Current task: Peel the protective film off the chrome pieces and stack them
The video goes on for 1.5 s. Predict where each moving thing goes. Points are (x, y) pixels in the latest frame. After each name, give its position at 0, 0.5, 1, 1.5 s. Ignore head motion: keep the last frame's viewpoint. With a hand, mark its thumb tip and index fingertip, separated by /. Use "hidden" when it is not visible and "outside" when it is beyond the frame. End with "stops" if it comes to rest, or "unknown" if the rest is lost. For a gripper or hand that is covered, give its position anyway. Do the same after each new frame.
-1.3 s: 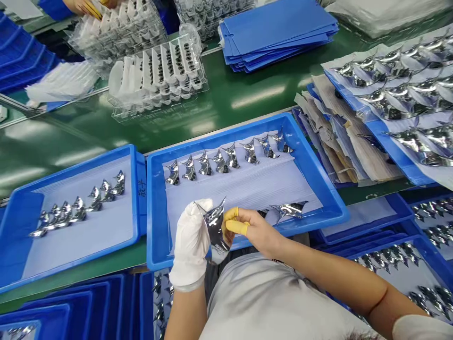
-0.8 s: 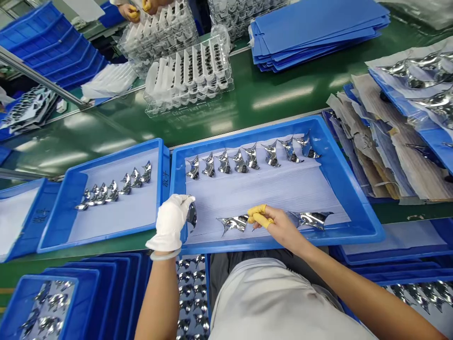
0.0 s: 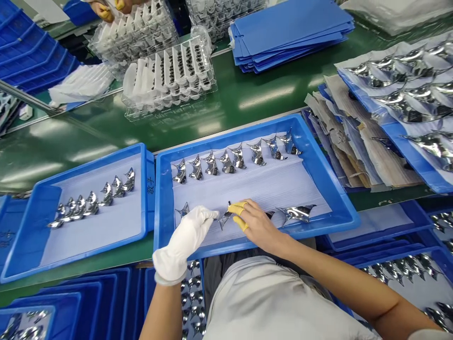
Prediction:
curved chrome piece: (226, 217) (230, 226) (226, 231) (228, 225)
left hand: (211, 217)/(217, 218) (200, 202)/(212, 190) (208, 207)/(217, 205) (211, 213)/(208, 201)
right hand: (235, 217)/(227, 213) (234, 231)/(231, 235) (236, 238)/(226, 245) (236, 234)/(227, 237)

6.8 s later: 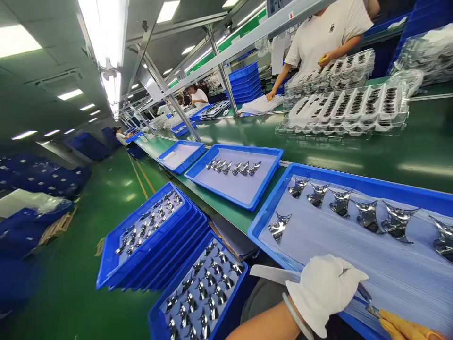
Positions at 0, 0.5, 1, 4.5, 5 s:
curved chrome piece: (367, 297) (367, 302) (382, 311) (400, 287) (369, 267)
left hand: (369, 274)/(365, 280) (369, 278)/(367, 279) (364, 274)/(386, 288) (410, 277)/(410, 283) (398, 279)/(373, 250)

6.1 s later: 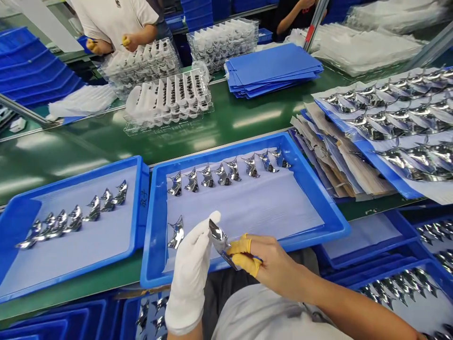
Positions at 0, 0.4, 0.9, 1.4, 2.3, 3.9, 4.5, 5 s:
curved chrome piece: (221, 243) (224, 248) (230, 241) (226, 245) (229, 247) (228, 250) (226, 258) (224, 256)
left hand: (212, 239)/(211, 217) (207, 233)/(211, 216) (227, 240)/(214, 210) (211, 235)/(210, 216) unknown
right hand: (234, 256)/(224, 259) (235, 256)/(232, 263) (236, 246)/(241, 252) (239, 255)/(233, 263) (237, 250)/(241, 257) (238, 245)/(241, 253) (230, 268)/(236, 268) (227, 266)/(233, 265)

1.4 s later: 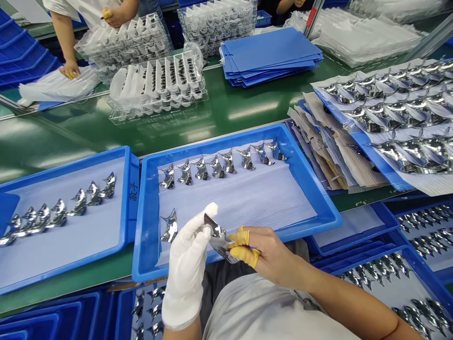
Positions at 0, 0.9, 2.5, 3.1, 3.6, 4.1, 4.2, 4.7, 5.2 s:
curved chrome piece: (219, 239) (223, 241) (222, 244) (220, 252) (217, 251) (224, 245) (227, 238) (227, 240) (231, 238)
right hand: (233, 249)/(227, 256) (232, 243)/(235, 250) (233, 239)/(235, 246) (224, 263)/(230, 262) (221, 261)/(227, 259) (234, 247)/(233, 251) (238, 244)/(235, 249) (244, 245)/(239, 251) (241, 242)/(239, 247)

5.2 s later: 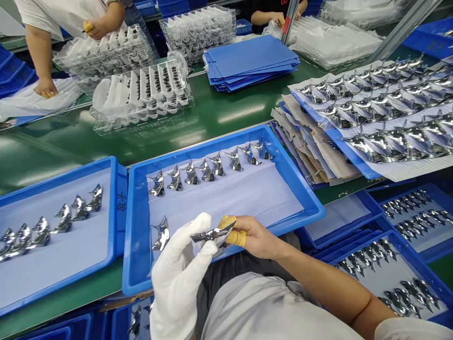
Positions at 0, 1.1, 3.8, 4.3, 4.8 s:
curved chrome piece: (215, 237) (206, 244) (173, 243) stops
blue plastic tray with white liner: (52, 233) (52, 233) (109, 179) (208, 158) (211, 158)
right hand: (224, 239)/(225, 245) (208, 236)/(210, 241) (230, 169)/(232, 145) (296, 141)/(293, 121) (297, 130)/(294, 116)

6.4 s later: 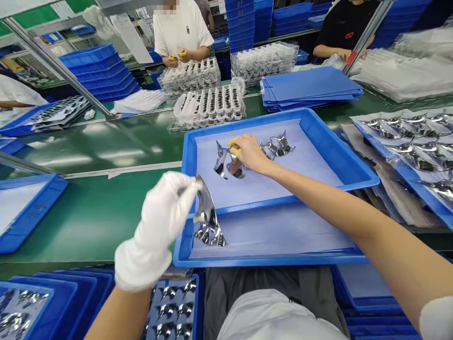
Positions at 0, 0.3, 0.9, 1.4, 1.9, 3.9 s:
curved chrome piece: (205, 201) (232, 248) (235, 237) (233, 236) (234, 233) (264, 224)
curved chrome piece: (221, 161) (253, 228) (255, 236) (245, 232) (250, 234) (250, 234)
curved chrome piece: (236, 163) (282, 230) (271, 245) (259, 238) (271, 238) (298, 226)
curved chrome piece: (247, 159) (247, 159) (247, 159) (247, 159) (247, 159) (273, 182)
curved chrome piece: (267, 151) (267, 151) (267, 151) (267, 151) (267, 151) (318, 175)
left hand: (196, 182)/(193, 185) (226, 227)/(223, 235) (229, 221)/(227, 226) (231, 223)/(229, 219) (232, 228)/(230, 218) (273, 168)/(263, 170)
right hand: (234, 148)/(229, 147) (264, 204)/(256, 204) (266, 223)/(258, 218) (261, 224)/(251, 217) (271, 222)/(261, 214) (322, 155)/(313, 157)

